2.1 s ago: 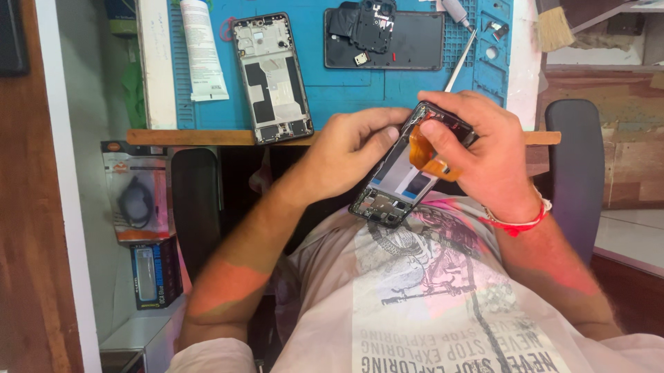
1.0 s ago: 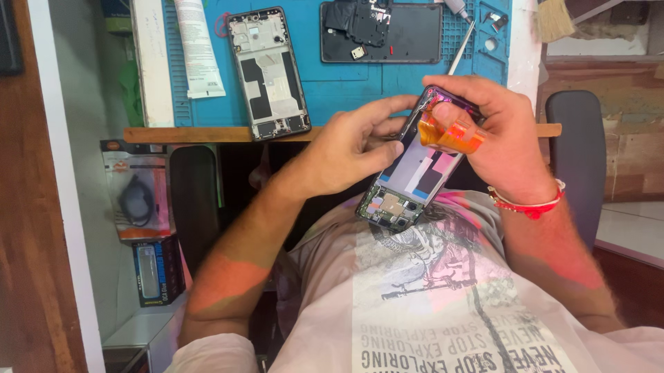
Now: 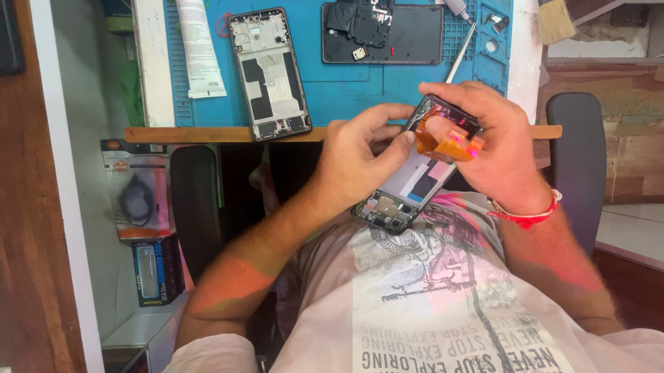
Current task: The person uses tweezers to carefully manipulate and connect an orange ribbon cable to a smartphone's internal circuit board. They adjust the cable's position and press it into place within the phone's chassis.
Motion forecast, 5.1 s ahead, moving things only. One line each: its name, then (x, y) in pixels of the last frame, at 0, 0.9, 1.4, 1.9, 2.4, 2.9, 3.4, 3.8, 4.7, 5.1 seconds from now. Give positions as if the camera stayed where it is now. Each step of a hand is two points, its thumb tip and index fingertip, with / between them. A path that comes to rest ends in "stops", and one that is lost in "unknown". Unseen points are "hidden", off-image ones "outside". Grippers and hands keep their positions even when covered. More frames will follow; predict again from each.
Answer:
orange ribbon cable: (438, 147) (431, 152) (430, 149) (430, 154) (434, 153) (433, 153) (431, 152) (439, 151) (440, 149) (444, 164)
left hand: (409, 136)/(412, 112) (405, 130)/(417, 103) (404, 126)/(413, 109) (398, 118)/(396, 105) (396, 115)/(399, 106) (398, 117)/(400, 107) (400, 122)/(401, 110) (397, 115)/(401, 92) (406, 149)/(406, 124) (411, 140)/(392, 139)
right hand: (431, 120)/(427, 91) (420, 126)/(416, 96) (421, 127)/(416, 93) (421, 126)/(418, 95) (422, 123)/(422, 95) (422, 124)/(421, 94) (420, 122)/(421, 100) (424, 122)/(425, 106) (434, 116)/(435, 98) (428, 131)/(429, 107)

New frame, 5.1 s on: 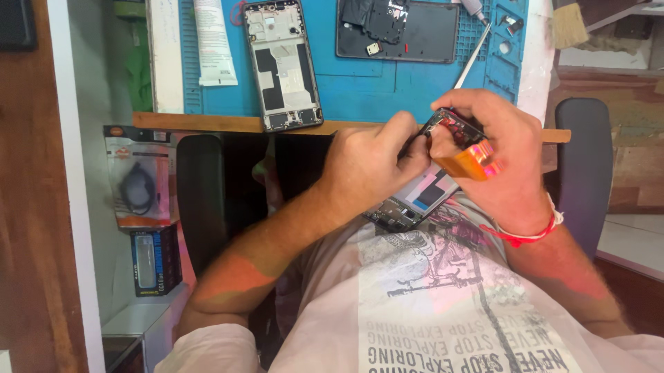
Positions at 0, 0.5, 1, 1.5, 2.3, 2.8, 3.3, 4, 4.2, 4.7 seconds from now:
opened smartphone with circuit board: (425, 172) (424, 176) (419, 162) (404, 153) stops
metal tweezers: (469, 63) (469, 63) (469, 63) (463, 74) (491, 141) (477, 142) (474, 142) (477, 135) (477, 141) (478, 143)
orange ribbon cable: (455, 164) (460, 174) (435, 147) (420, 134) (424, 139) (423, 138) (422, 140) (423, 140) stops
left hand: (423, 139)/(404, 137) (426, 147)/(407, 148) (401, 124)/(397, 123) (398, 113)/(394, 107) (403, 115)/(393, 115) (406, 116)/(393, 117) (407, 117)/(394, 118) (407, 119)/(393, 118) (405, 120)/(401, 111) (407, 123)/(403, 110)
right hand: (441, 130)/(442, 107) (438, 137)/(450, 119) (521, 50)/(495, 38) (482, 74)/(466, 66) (449, 123)/(447, 114) (434, 124)/(438, 114) (437, 124)/(440, 118) (436, 116)/(438, 109) (432, 122)/(436, 114) (438, 136)/(431, 122)

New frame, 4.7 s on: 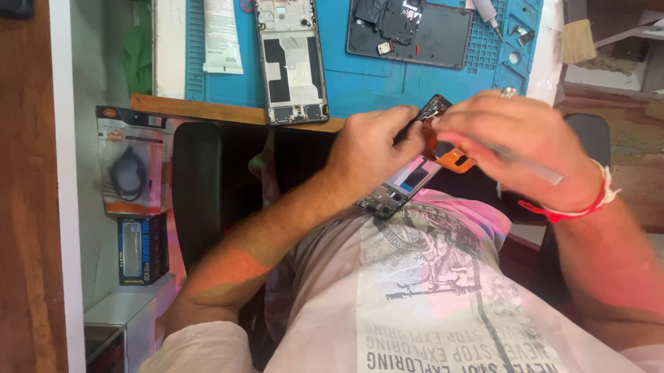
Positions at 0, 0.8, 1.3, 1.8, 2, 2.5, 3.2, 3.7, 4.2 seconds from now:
opened smartphone with circuit board: (412, 157) (416, 159) (415, 159) (415, 159) (415, 159) (418, 159) (421, 160) stops
metal tweezers: (500, 151) (507, 159) (503, 157) (501, 158) (501, 162) (498, 121) (482, 125) (486, 128) (482, 132)
orange ribbon cable: (437, 150) (440, 156) (439, 155) (438, 154) (440, 154) (437, 156) (457, 148) (457, 143) (449, 148)
left hand: (419, 126)/(416, 113) (423, 128)/(415, 124) (422, 126)/(415, 122) (422, 128)/(416, 122) (422, 126)/(416, 120) (421, 126)/(419, 114) (418, 146)/(428, 111) stops
right hand: (452, 141)/(446, 127) (454, 135)/(459, 126) (445, 135)/(449, 124) (445, 137)/(451, 124) (439, 135)/(446, 122) (454, 118)/(462, 94) (447, 109)/(451, 103) (450, 113)/(454, 102) (445, 118)/(449, 106)

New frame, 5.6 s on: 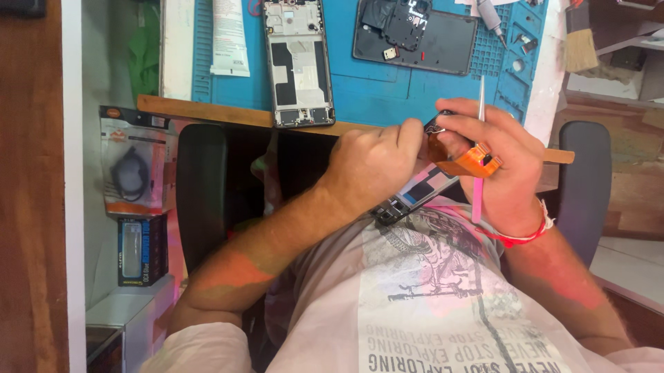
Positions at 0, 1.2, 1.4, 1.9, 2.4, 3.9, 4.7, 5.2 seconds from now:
opened smartphone with circuit board: (424, 170) (418, 169) (417, 170) (413, 169) (418, 162) (410, 154) (411, 148) (411, 145)
metal tweezers: (479, 151) (474, 159) (474, 160) (482, 158) (460, 172) (436, 167) (423, 167) (430, 167)
orange ribbon cable: (453, 164) (460, 175) (462, 177) (441, 174) (413, 163) (404, 159) (401, 160) (405, 141)
left hand: (412, 139)/(403, 144) (429, 138)/(405, 139) (431, 137)/(406, 137) (422, 138)/(400, 138) (415, 121)/(395, 129) (404, 109)/(392, 122) (403, 104)/(389, 118) (400, 105)/(386, 115)
right hand: (447, 133)/(447, 120) (440, 135)/(453, 129) (440, 136)/(451, 126) (445, 136)/(459, 119) (409, 160)/(441, 156) (396, 184)/(421, 151) (391, 178)/(406, 154) (394, 177)/(413, 151)

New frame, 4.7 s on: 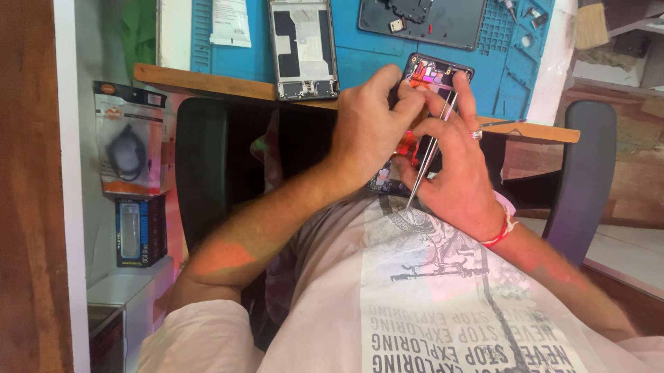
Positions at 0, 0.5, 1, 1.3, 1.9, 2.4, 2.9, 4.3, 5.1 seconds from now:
opened smartphone with circuit board: (420, 127) (421, 124) (419, 117) (418, 115) (421, 115) (424, 115) (420, 114) (436, 137) (432, 150)
metal tweezers: (433, 147) (439, 147) (460, 145) (456, 143) (446, 157) (448, 165) (456, 167) (528, 126) (510, 99)
orange ribbon cable: (410, 140) (414, 120) (413, 112) (413, 109) (414, 107) (415, 108) (411, 108) (429, 127) (426, 163)
left hand: (413, 81)/(398, 96) (410, 81)/(395, 92) (402, 75)/(387, 92) (404, 77)/(389, 88) (398, 70)/(385, 91) (396, 70)/(385, 89) (395, 69)/(383, 86) (419, 95)/(399, 112) (434, 110)/(408, 126)
right hand: (398, 159)/(416, 133) (402, 159)/(423, 129) (401, 162)/(454, 116) (401, 156)/(455, 104) (403, 151)/(433, 106) (408, 159)/(437, 111) (420, 156)/(426, 124) (477, 123)/(512, 86) (443, 103)/(453, 88)

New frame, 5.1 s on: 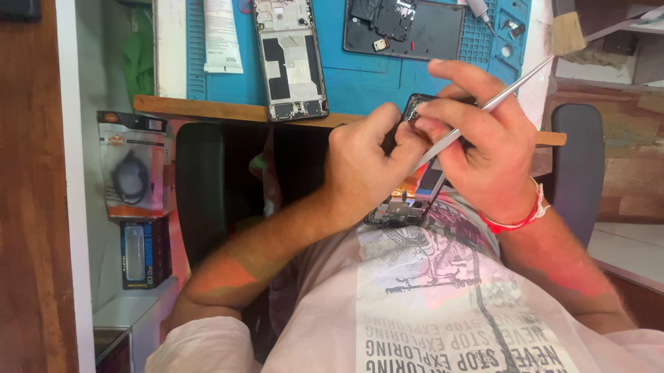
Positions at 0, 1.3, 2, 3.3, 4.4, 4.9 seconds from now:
metal tweezers: (481, 112) (479, 128) (487, 123) (479, 115) (481, 120) (477, 123)
orange ribbon cable: (409, 174) (412, 166) (419, 160) (421, 166) (424, 167) (422, 172)
left hand: (414, 124)/(391, 140) (406, 124)/(410, 135) (409, 123)/(412, 132) (414, 127)/(412, 133) (417, 130)/(419, 129) (420, 132)/(420, 127)
right hand: (421, 118)/(427, 104) (428, 121)/(437, 115) (444, 117)/(458, 94) (435, 119)/(444, 100) stops

